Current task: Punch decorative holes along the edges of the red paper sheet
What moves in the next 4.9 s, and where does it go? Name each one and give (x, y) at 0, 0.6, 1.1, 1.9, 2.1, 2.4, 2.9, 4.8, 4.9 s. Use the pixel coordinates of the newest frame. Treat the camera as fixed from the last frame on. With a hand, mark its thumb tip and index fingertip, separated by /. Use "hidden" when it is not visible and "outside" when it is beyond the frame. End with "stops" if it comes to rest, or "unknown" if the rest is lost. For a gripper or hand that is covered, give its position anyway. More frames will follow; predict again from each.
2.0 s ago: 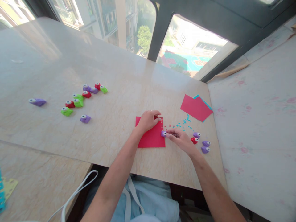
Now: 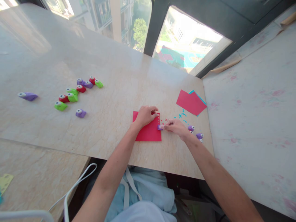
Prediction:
purple craft punch: (160, 128) (160, 128) (162, 129) (175, 128) (185, 130) (186, 132) (186, 132) hidden hidden
green craft punch: (99, 84) (99, 84) (99, 84) (99, 84) (99, 84) (99, 84) (99, 84) (101, 84) (107, 84)
right hand: (160, 127)/(167, 129) (163, 125)/(167, 128) (161, 132)/(160, 125) (174, 129)/(173, 128) (183, 130)/(182, 130) (185, 131)/(184, 130) (185, 132)/(185, 128) (102, 87)/(103, 87) (107, 87)/(109, 87)

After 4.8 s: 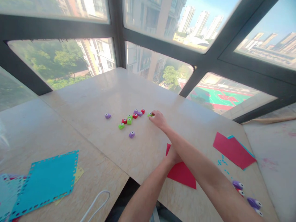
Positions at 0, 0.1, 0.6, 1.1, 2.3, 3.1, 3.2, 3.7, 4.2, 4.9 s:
green craft punch: (150, 115) (155, 116) (208, 162) (202, 171) (200, 174) stops
right hand: (150, 117)/(150, 116) (155, 118)/(155, 117) (208, 165)/(207, 161) (203, 175)/(201, 168) (201, 177)/(198, 169) (201, 178)/(197, 169) (201, 178)/(197, 169) (201, 177)/(196, 169) stops

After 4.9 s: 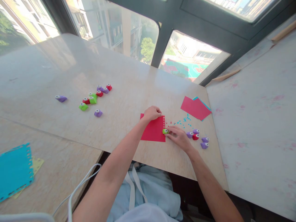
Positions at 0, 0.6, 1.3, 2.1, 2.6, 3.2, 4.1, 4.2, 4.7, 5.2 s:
right hand: (166, 134)/(164, 129) (166, 134)/(164, 128) (167, 134)/(164, 129) (167, 133)/(164, 128) (166, 134)/(165, 129) (165, 128)/(169, 131) (165, 129)/(171, 133) (165, 129)/(171, 133) (167, 130)/(167, 128) (169, 134)/(169, 131)

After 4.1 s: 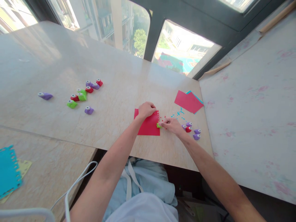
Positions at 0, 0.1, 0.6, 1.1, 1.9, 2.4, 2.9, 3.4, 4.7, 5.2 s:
green craft punch: (159, 125) (159, 125) (159, 125) (164, 126) (178, 126) stops
right hand: (158, 123)/(165, 127) (158, 123)/(165, 127) (161, 125)/(161, 122) (163, 128)/(163, 125) (178, 127)/(178, 124) (163, 130)/(160, 132) (160, 131)/(159, 136) (159, 131)/(159, 137) (103, 109)/(104, 112) (103, 121)/(101, 122)

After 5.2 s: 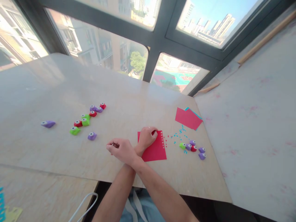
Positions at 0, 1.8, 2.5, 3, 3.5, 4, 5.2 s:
purple craft punch: (99, 110) (97, 112) (114, 127) (119, 138) (134, 143) (175, 152) (169, 150)
right hand: (108, 147)/(106, 149) (101, 118)/(97, 108) (116, 128)/(115, 127) (124, 139)/(120, 138) (133, 147)/(132, 141) (174, 155)/(173, 149) (169, 152)/(167, 147)

